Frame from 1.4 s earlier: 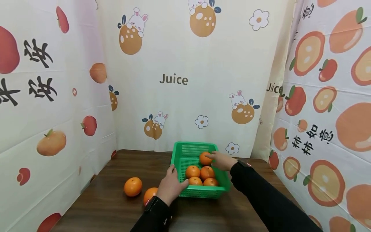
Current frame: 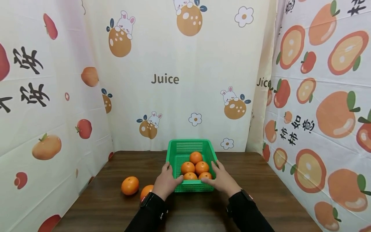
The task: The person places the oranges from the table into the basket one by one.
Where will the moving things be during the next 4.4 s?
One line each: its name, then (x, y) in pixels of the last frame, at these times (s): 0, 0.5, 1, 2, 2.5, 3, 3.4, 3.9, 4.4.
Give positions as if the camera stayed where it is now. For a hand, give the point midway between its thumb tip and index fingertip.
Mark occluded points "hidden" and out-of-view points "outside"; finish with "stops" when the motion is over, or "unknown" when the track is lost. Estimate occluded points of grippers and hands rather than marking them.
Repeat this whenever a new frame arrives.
left hand: (176, 172) (176, 171) (177, 171) (146, 175) (156, 185) (159, 192) (158, 193) (157, 187) (158, 193)

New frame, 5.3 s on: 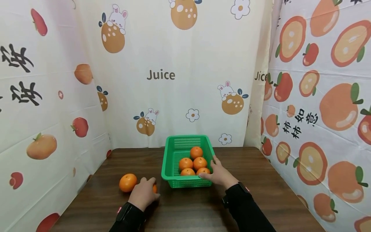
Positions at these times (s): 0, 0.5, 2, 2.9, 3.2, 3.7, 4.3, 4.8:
orange: (149, 190) (149, 189) (152, 161) (159, 155) (162, 153) (164, 149) (169, 148) (172, 147)
left hand: (156, 191) (156, 191) (158, 162) (165, 154) (167, 153) (170, 150) (174, 149) (178, 149)

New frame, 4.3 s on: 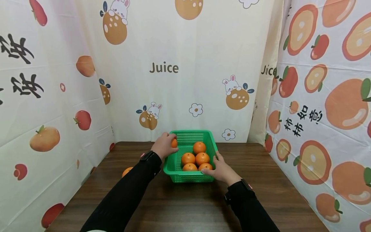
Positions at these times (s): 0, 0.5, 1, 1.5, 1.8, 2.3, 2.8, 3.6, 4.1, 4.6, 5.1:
orange: (171, 143) (174, 142) (177, 142) (178, 141) (178, 140) (178, 140) (179, 140) (179, 142) (179, 144) (180, 146) (180, 147)
left hand: (177, 144) (180, 145) (183, 145) (182, 143) (181, 142) (181, 141) (180, 142) (181, 143) (182, 145) (183, 147) (183, 149)

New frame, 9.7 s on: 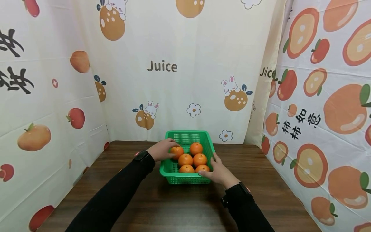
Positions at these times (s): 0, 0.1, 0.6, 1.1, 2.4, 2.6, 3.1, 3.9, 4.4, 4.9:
left hand: (177, 153) (176, 153) (171, 157) (168, 160) (148, 157) (147, 159) (145, 164) (135, 174) (133, 177) (133, 177)

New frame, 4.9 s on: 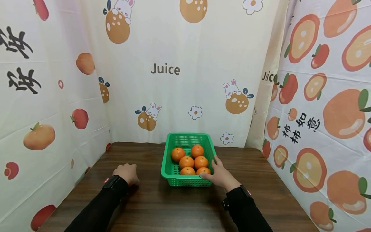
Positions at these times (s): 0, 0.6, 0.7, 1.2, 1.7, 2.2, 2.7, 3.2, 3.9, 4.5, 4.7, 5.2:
orange: (128, 177) (133, 172) (135, 171) (143, 163) (149, 154) (153, 147) (157, 143) (165, 139) (173, 139) (176, 139) stops
left hand: (135, 178) (140, 172) (141, 170) (148, 165) (154, 155) (158, 147) (162, 142) (170, 140) (176, 141) (178, 140) stops

